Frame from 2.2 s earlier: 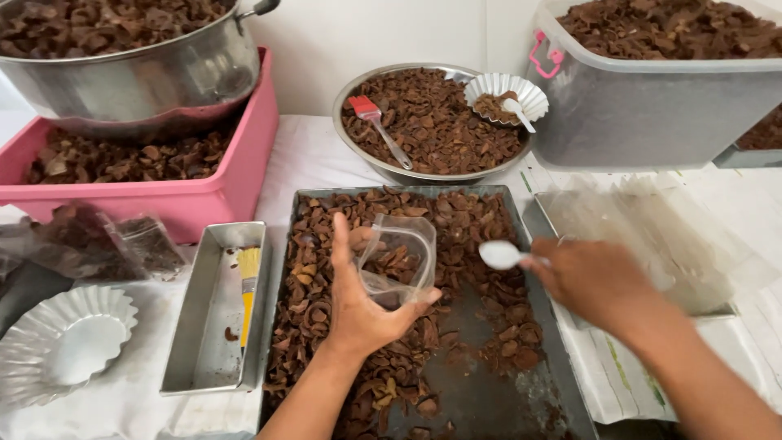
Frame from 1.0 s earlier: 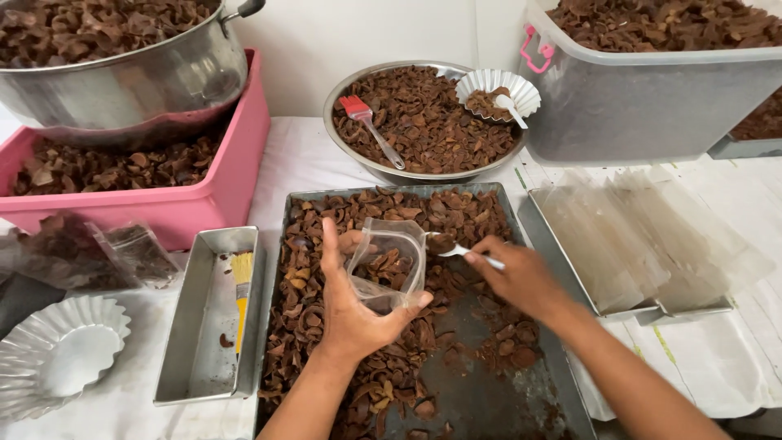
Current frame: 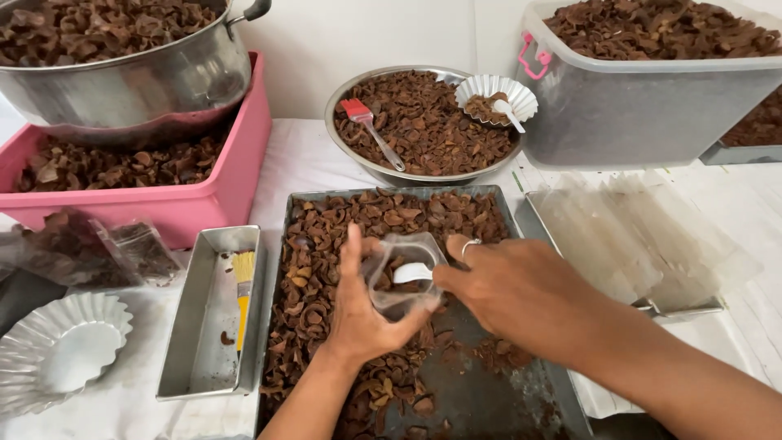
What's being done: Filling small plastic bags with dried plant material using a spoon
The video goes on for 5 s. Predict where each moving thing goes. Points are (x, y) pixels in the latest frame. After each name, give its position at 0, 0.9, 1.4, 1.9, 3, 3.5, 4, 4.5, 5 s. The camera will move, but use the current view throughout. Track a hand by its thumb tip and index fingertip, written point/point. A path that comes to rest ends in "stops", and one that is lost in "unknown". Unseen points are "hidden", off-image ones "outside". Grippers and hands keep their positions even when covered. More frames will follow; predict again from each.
small clear plastic bag: (403, 274) (381, 271) (382, 271) (391, 269) (400, 265) (400, 264) (401, 263) stops
white plastic spoon: (428, 274) (456, 290) (453, 281) (491, 245) (518, 272) (450, 264) (461, 248) (482, 227) (445, 242)
left hand: (434, 301)/(350, 230) (410, 292)/(309, 229) (412, 295)/(310, 227) (421, 299)/(320, 226) (424, 293)/(336, 222) (420, 292)/(330, 220) (423, 295)/(334, 220) (430, 297)/(342, 218) (433, 297)/(344, 219)
right hand: (476, 288)/(455, 282) (466, 296)/(469, 295) (460, 285)/(457, 285) (509, 251)/(499, 251) (532, 280)/(546, 295) (450, 267)/(451, 265) (472, 257)/(463, 254) (497, 234)/(492, 230) (488, 254)/(495, 248)

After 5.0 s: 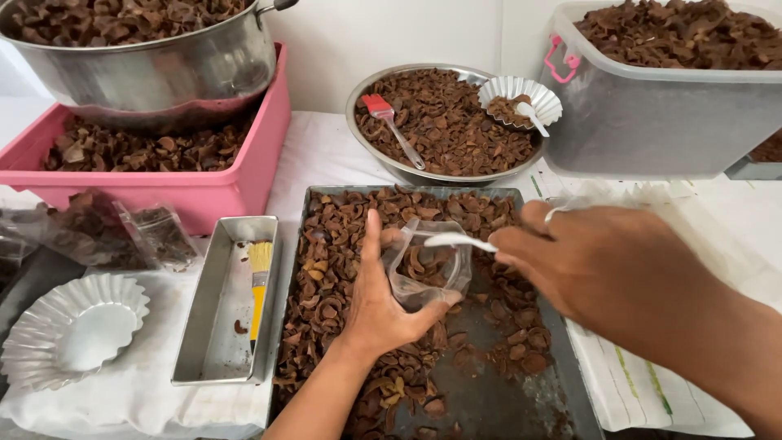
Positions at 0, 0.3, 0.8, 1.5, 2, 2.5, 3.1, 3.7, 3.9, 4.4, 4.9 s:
white plastic spoon: (470, 242) (475, 260) (462, 278) (463, 278) (476, 268) (525, 222) (447, 268) (544, 229) (525, 274) (462, 261) (464, 261)
left hand: (453, 297)/(367, 213) (450, 299)/(368, 216) (447, 294)/(361, 217) (444, 295)/(357, 213) (443, 295)/(353, 215) (449, 295)/(363, 215) (447, 294)/(364, 216) (442, 294)/(360, 215) (441, 291)/(359, 214) (440, 292)/(351, 214) (441, 293)/(352, 213)
right hand: (515, 257)/(522, 251) (529, 271)/(514, 267) (500, 290)/(502, 285) (470, 284)/(475, 284) (465, 265)/(464, 266) (543, 229)/(536, 234) (480, 281)/(478, 280) (565, 251)/(550, 231) (541, 278)/(537, 287) (467, 263)/(470, 266) (469, 263)/(469, 265)

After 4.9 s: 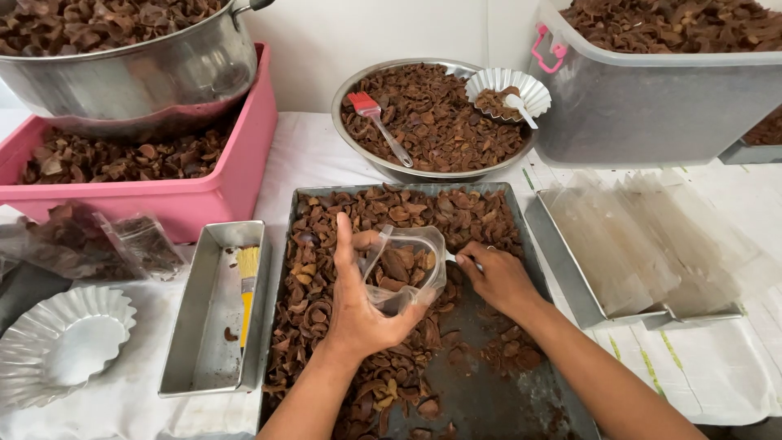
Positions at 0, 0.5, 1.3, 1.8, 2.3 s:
small clear plastic bag: (404, 266) (404, 264) (406, 264) (413, 266) (410, 285)
white plastic spoon: (455, 258) (465, 258) (492, 226) (449, 260) (426, 256)
left hand: (427, 294)/(333, 216) (426, 290)/(333, 216) (434, 296)/(342, 213) (439, 296)/(344, 213) (450, 310)/(349, 228)
right hand: (459, 260)/(460, 261) (451, 255)/(447, 255) (509, 230)/(502, 233) (488, 269)/(482, 263) (424, 290)/(434, 304)

